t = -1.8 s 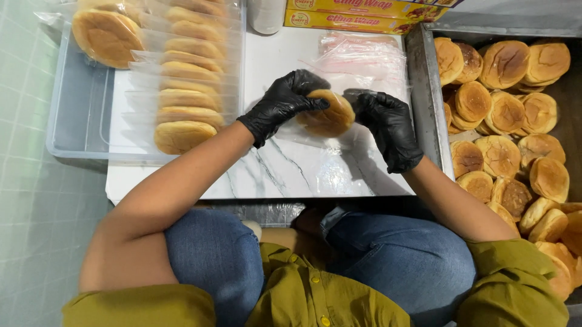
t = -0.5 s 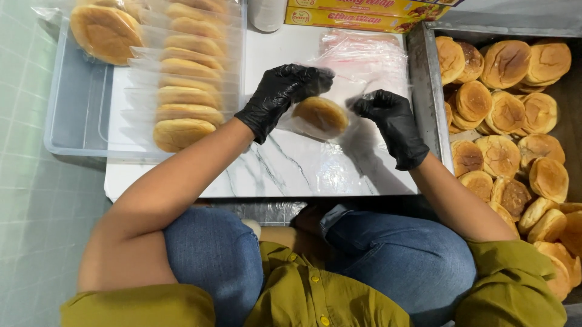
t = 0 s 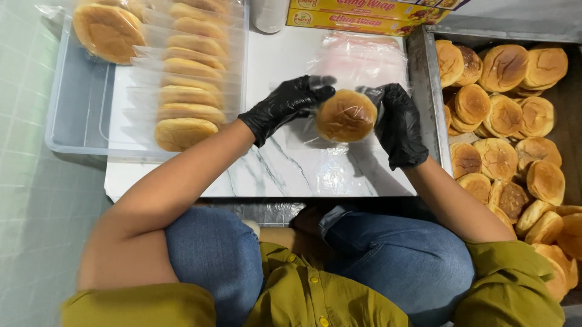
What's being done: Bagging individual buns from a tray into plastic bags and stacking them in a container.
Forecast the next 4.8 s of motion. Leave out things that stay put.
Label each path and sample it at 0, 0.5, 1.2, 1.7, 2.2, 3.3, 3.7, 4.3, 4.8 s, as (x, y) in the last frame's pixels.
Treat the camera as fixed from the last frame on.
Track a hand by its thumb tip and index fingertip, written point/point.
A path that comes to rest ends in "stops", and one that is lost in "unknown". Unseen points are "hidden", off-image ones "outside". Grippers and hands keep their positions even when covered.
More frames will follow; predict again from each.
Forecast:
bun in clear plastic bag: (346, 115) (344, 109) (333, 85) (331, 79) (338, 92) (357, 84) (363, 80) (344, 95) (340, 91)
left hand: (330, 94)/(333, 77) (324, 99)/(336, 91) (312, 69)/(318, 56) (305, 61)/(319, 54) (317, 73)/(332, 64) (329, 98)/(324, 98) (328, 83)/(319, 99) (341, 111)/(335, 94) (336, 103)/(330, 91)
right hand: (376, 86)/(374, 85) (384, 83)/(378, 82) (365, 94)/(369, 94) (365, 105)/(366, 104) (354, 116)/(346, 81) (357, 95)/(362, 74) (368, 93)/(369, 71) (343, 108)/(352, 85) (359, 97)/(363, 85)

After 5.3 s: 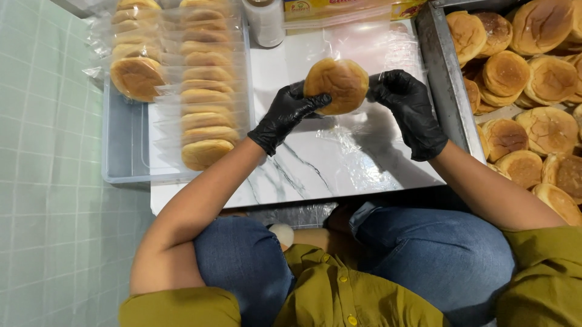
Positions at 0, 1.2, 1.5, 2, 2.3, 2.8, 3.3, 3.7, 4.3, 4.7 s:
bun in clear plastic bag: (336, 86) (345, 108) (345, 103) (346, 102) (344, 102) (341, 105) (341, 105) (340, 105) (343, 109) (342, 119)
left hand: (334, 95)/(326, 87) (329, 84)/(338, 80) (330, 87)/(325, 79) (309, 75)/(304, 56) (300, 87)/(299, 52) (317, 85)/(311, 78) (306, 86)/(308, 75) (310, 85)/(304, 85) (308, 81)/(306, 83) (317, 80)/(316, 73)
right hand: (367, 84)/(374, 79) (374, 76)/(369, 77) (381, 71)/(379, 70) (386, 77)/(394, 61) (389, 77)/(415, 36) (383, 79)/(379, 64) (379, 82)/(378, 65) (383, 79)/(385, 76) (386, 70)/(384, 74) (379, 79)/(376, 82)

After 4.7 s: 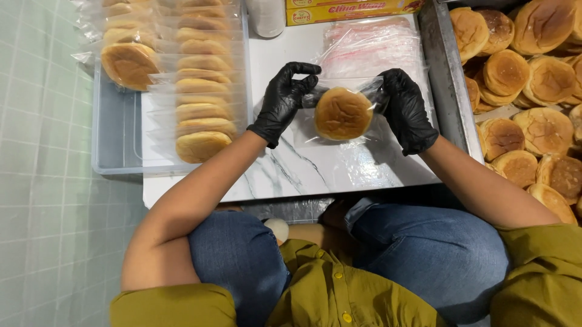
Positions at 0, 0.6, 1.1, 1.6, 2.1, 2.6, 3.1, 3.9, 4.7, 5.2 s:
bun in clear plastic bag: (343, 114) (345, 138) (342, 138) (342, 137) (308, 92) (97, 47) (127, 67) (134, 53) (128, 50) (128, 50)
left hand: (319, 73)/(318, 66) (346, 134)/(339, 112) (340, 137)/(335, 121) (339, 135)/(335, 119) (293, 96)/(294, 61) (85, 50)/(68, 45) (116, 75)/(107, 52) (130, 74)/(127, 54) (101, 63)/(76, 38) (147, 85)/(149, 81)
right hand: (382, 74)/(378, 77) (364, 83)/(362, 90) (363, 80)/(365, 80) (366, 85)/(369, 71) (388, 73)/(381, 69) (390, 71)/(382, 69) (387, 74)/(375, 72) (382, 80)/(367, 79) (372, 87)/(358, 85) (369, 90)/(355, 93)

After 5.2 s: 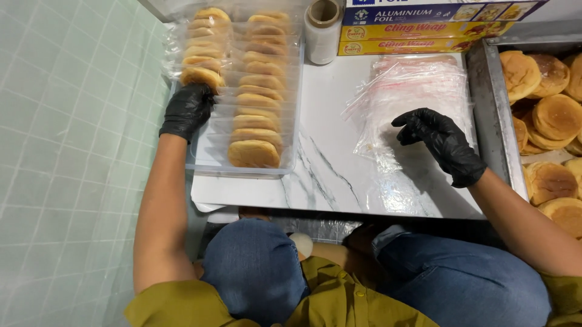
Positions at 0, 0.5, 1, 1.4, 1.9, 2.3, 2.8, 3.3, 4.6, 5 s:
bun in clear plastic bag: (202, 80) (207, 58) (202, 90) stops
empty clear plastic bag: (414, 118) (414, 118) (414, 118) (415, 125) (397, 131) (377, 142) (380, 147) (383, 147) (392, 156) (393, 142)
left hand: (209, 97)/(211, 94) (221, 74)/(220, 75) (370, 181)/(373, 142) (365, 178)/(367, 140) (375, 145)/(377, 138) (366, 144)/(369, 128) (372, 154)/(385, 141) (359, 125)/(359, 128) (379, 139)/(390, 151) (368, 129)/(364, 112)
right hand: (412, 122)/(397, 123) (431, 102)/(423, 105) (396, 162)/(392, 117) (402, 145)/(392, 132) (408, 124)/(413, 119) (376, 173)/(372, 163) (397, 129)/(405, 117) (410, 109)/(415, 105) (415, 114)/(417, 106) (384, 150)/(388, 119)

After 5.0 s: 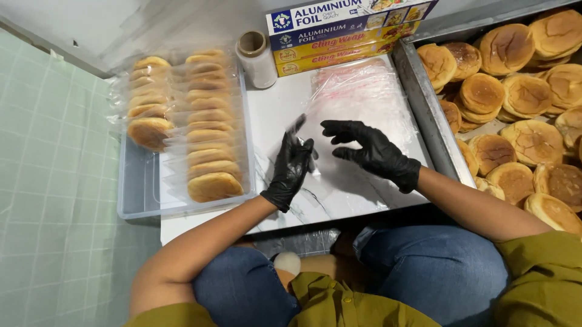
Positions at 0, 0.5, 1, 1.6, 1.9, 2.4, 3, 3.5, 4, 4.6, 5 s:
empty clear plastic bag: (335, 145) (336, 147) (334, 150) (338, 155) (335, 154) (342, 151) (342, 151) (334, 144) (334, 158) stops
left hand: (313, 138)/(306, 123) (317, 141)/(296, 113) (313, 139)/(306, 125) (317, 147)/(313, 134) (319, 142)/(315, 130) (328, 152)/(318, 134) (320, 132)/(309, 118) (318, 136)/(318, 128) (316, 136)/(312, 133) (314, 144)/(317, 133) (313, 139)/(312, 140)
right hand: (329, 154)/(326, 125) (351, 118)/(340, 105) (354, 118)/(347, 94) (355, 119)/(353, 113) (347, 122)/(346, 113) (358, 105)/(357, 101) (363, 101)/(362, 98) (354, 118)/(357, 112) (353, 117)/(356, 115) (352, 109)/(354, 109) (353, 109)/(355, 111)

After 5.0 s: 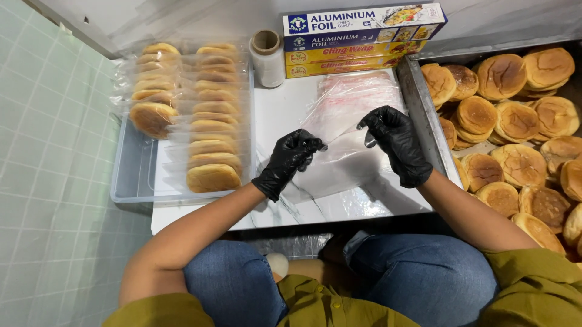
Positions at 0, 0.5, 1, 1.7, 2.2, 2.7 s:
empty clear plastic bag: (340, 162) (340, 160) (342, 172) (338, 166) (336, 166) (332, 176)
left hand: (319, 141)/(318, 142) (319, 142)/(314, 136) (327, 158)/(330, 143) (319, 148)/(323, 141) (313, 146)/(312, 143) (318, 156)/(317, 153)
right hand: (362, 115)/(363, 117) (365, 123)/(362, 129) (368, 123)/(363, 130) (363, 143)/(356, 138) (364, 126)/(360, 130) (502, 103)/(496, 103)

